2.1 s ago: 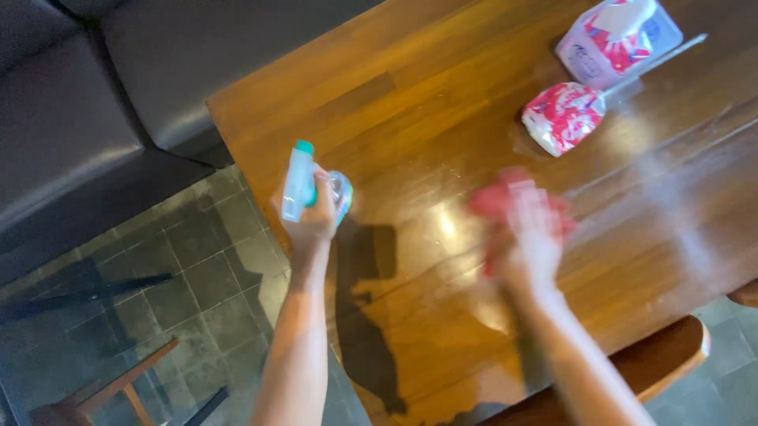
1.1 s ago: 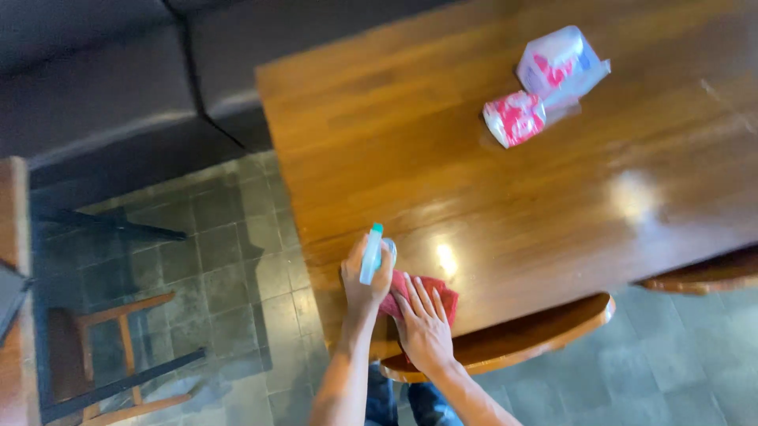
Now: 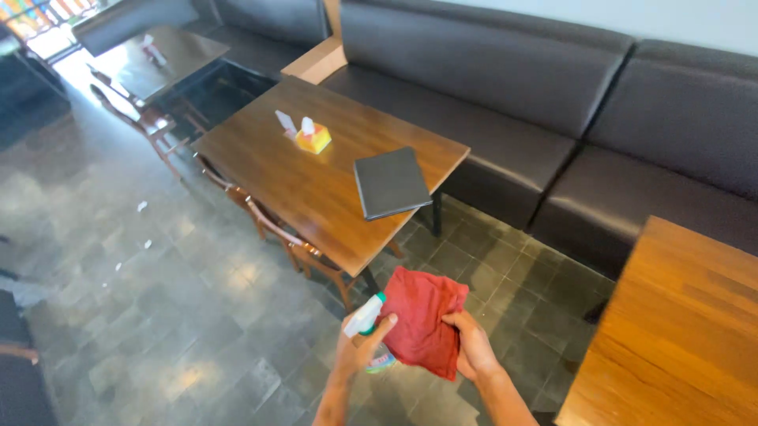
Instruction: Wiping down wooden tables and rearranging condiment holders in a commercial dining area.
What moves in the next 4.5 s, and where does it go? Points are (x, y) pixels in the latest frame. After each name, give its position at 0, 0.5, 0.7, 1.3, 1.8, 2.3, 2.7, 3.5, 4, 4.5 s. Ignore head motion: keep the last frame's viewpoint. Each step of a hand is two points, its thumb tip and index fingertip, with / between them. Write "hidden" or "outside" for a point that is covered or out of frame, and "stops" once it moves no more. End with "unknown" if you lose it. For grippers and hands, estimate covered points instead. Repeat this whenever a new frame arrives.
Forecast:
clear spray bottle with white and green trigger: (372, 335) (323, 298) (339, 265) (344, 190) (342, 175) (442, 214) (537, 270) (451, 233) (307, 234) (268, 218)
red cleaning cloth: (422, 321) (353, 282) (367, 254) (359, 177) (359, 164) (466, 216) (570, 281) (491, 239) (378, 243) (341, 228)
black menu folder: (392, 182) (392, 182) (392, 182) (392, 186) (385, 175) (550, 258) (704, 413) (682, 404) stops
left hand: (395, 321)/(386, 311) (333, 273)/(331, 261) (348, 242)/(343, 232) (347, 172)/(344, 174) (351, 158)/(349, 157) (464, 198)/(469, 197) (569, 261)/(571, 253) (475, 227)/(475, 221) (319, 210)/(320, 211) (276, 192)/(275, 202)
right hand: (445, 315)/(429, 306) (375, 265)/(367, 263) (399, 241)/(394, 240) (424, 191)/(428, 202) (403, 184)/(404, 188) (537, 282)/(541, 283) (641, 398)/(649, 406) (508, 249)/(510, 243) (392, 232)/(386, 227) (351, 215)/(350, 213)

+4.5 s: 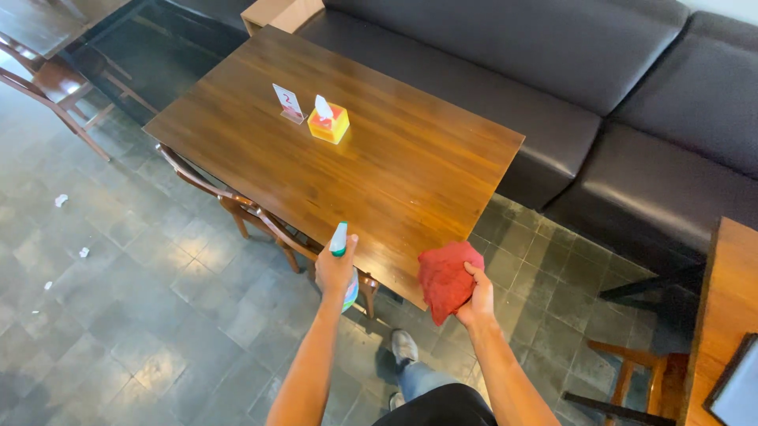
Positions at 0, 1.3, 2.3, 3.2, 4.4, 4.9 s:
clear spray bottle with white and green trigger: (345, 272) (311, 129) (352, 118) (338, 109) (342, 117) (366, 131)
red cleaning cloth: (449, 279) (360, 175) (389, 94) (418, 115) (387, 165) (373, 184)
left hand: (354, 236)/(343, 244) (317, 124)/(320, 125) (358, 116)/(357, 114) (342, 102)/(341, 109) (347, 108)/(346, 119) (373, 128)/(368, 132)
right hand: (468, 263)/(453, 255) (330, 185)/(353, 164) (373, 85)/(383, 75) (406, 119)/(412, 108) (380, 172)/(384, 158) (355, 182)/(367, 171)

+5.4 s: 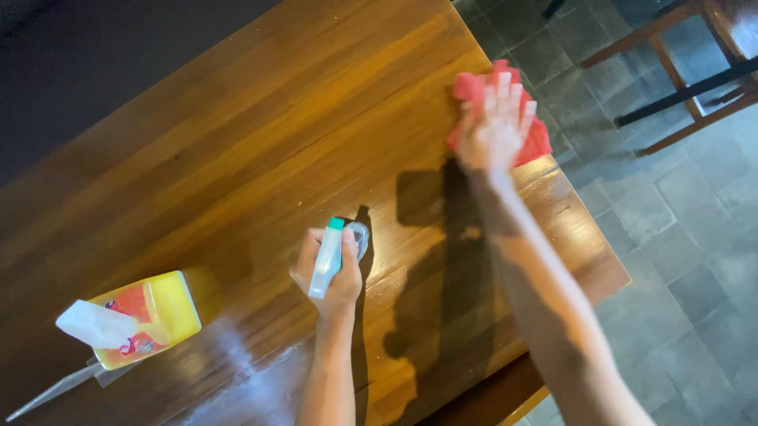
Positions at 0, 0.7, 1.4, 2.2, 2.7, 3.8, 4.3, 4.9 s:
clear spray bottle with white and green trigger: (339, 250) (330, 223) (272, 160) (314, 204) (387, 318) outside outside outside
red cleaning cloth: (499, 118) (507, 156) (229, 91) (507, 142) (418, 391) (327, 341) outside (420, 370)
left hand: (344, 231)/(339, 244) (338, 201)/(330, 214) (270, 142)/(271, 156) (318, 182)/(318, 198) (399, 299)/(391, 306) outside outside outside
right hand: (464, 113)/(482, 87) (480, 157)/(486, 116) (218, 119)/(181, 93) (483, 148)/(479, 113) outside/(374, 407) (304, 345)/(289, 314) outside (388, 357)/(396, 330)

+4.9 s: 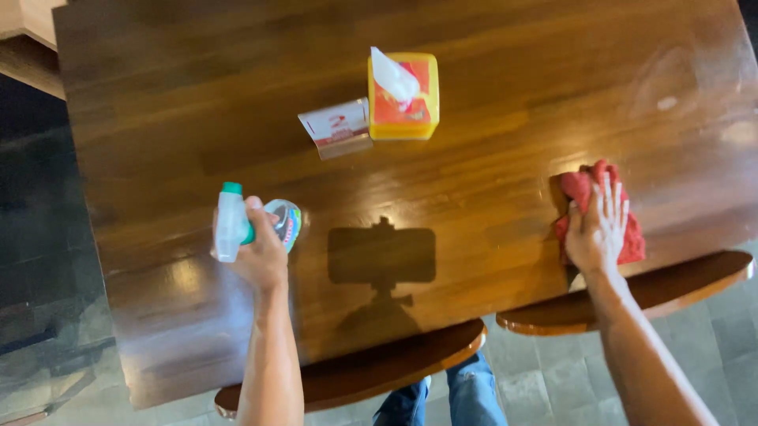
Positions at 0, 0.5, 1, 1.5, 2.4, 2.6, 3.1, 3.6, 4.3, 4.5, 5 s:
clear spray bottle with white and green trigger: (258, 225) (261, 152) (261, 152) (261, 152) (260, 122) (283, 95) (292, 54) (280, 75) (241, 188) (190, 157) (111, 110)
red cleaning cloth: (598, 218) (499, 128) (500, 125) (500, 125) (368, 31) (361, 12) outside (500, 164) (353, 204) (331, 152) (315, 29)
yellow and red tissue box: (403, 95) (403, 95) (404, 55) (402, 114) stops
acrylic table number 2 sign: (338, 127) (338, 127) (344, 117) (418, 158) (410, 154) stops
left hand: (248, 199)/(257, 206) (269, 125)/(197, 135) (367, 112)/(333, 102) (447, 153)/(409, 142) (264, 102)/(256, 100) (283, 76)/(272, 74) (295, 39)/(286, 35) (285, 52)/(273, 59) (255, 179)/(217, 164) (204, 148)/(174, 136) (122, 98)/(75, 81)
right hand: (568, 206)/(592, 178) (440, 145)/(481, 75) (411, 98)/(423, 12) (446, 151)/(430, 83) (346, 54)/outside (349, 23)/outside outside (490, 176)/(512, 125) (328, 212)/(347, 165) (309, 153)/(333, 105) (296, 15)/outside

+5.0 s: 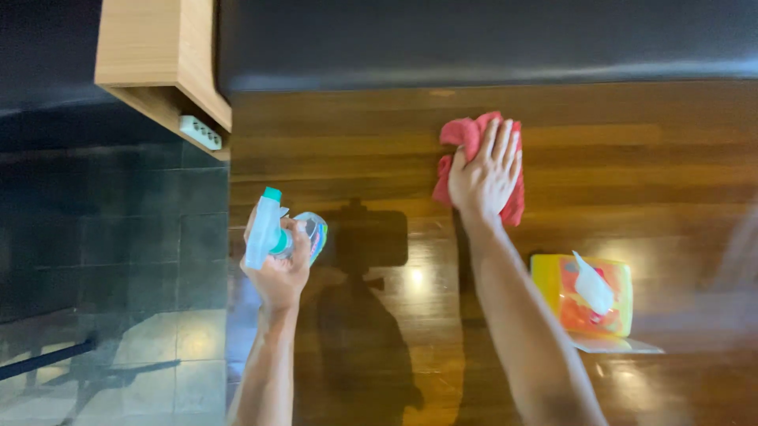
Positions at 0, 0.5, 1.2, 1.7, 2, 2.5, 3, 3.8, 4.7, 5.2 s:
clear spray bottle with white and green trigger: (287, 235) (276, 237) (252, 240) (212, 288) (246, 309) (296, 387) outside (310, 398) outside outside
red cleaning cloth: (481, 168) (327, 116) (508, 193) (332, 356) (422, 381) outside (515, 425) (409, 317) outside outside
left hand: (299, 224)/(264, 205) (289, 224)/(275, 219) (266, 230)/(244, 216) (225, 276)/(207, 248) (260, 302)/(256, 282) (310, 377)/(310, 372) outside/(331, 419) (323, 396)/(313, 380) outside outside
right hand: (461, 148)/(498, 117) (303, 121)/(299, 79) (485, 188)/(516, 165) (327, 382)/(321, 335) (392, 384)/(420, 349) outside (482, 411)/(526, 392) (380, 301)/(408, 267) outside outside

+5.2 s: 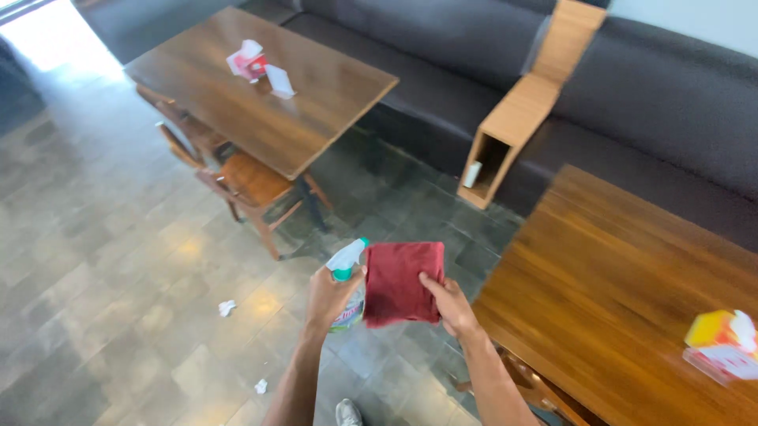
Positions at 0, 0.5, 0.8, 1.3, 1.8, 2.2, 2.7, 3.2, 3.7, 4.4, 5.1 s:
clear spray bottle with white and green trigger: (346, 288) (263, 253) (256, 230) (177, 168) (139, 166) (127, 141) (142, 102) (162, 72) (191, 87) (188, 65) (196, 51)
red cleaning cloth: (403, 283) (334, 258) (295, 243) (187, 147) (147, 157) (137, 132) (156, 99) (186, 77) (246, 120) (259, 110) (237, 105)
wooden chair with curved backrest: (245, 189) (245, 189) (245, 189) (245, 189) (245, 189) (262, 204) (246, 164) (236, 154) stops
left hand: (365, 270)/(358, 265) (282, 242)/(276, 218) (272, 214)/(273, 216) (175, 149)/(177, 160) (136, 150)/(135, 158) (129, 128)/(128, 132) (152, 92)/(152, 95) (173, 59)/(175, 67) (203, 82)/(198, 89) (193, 63)/(198, 63) (203, 48)/(202, 45)
right hand: (422, 278)/(412, 276) (338, 246)/(343, 247) (301, 227)/(296, 226) (256, 168)/(256, 172) (216, 167)/(207, 185) (240, 189)/(238, 191) (235, 149)/(232, 157) (211, 67)/(188, 65) (252, 117)/(259, 118) (253, 107)/(273, 104) (229, 105)/(246, 99)

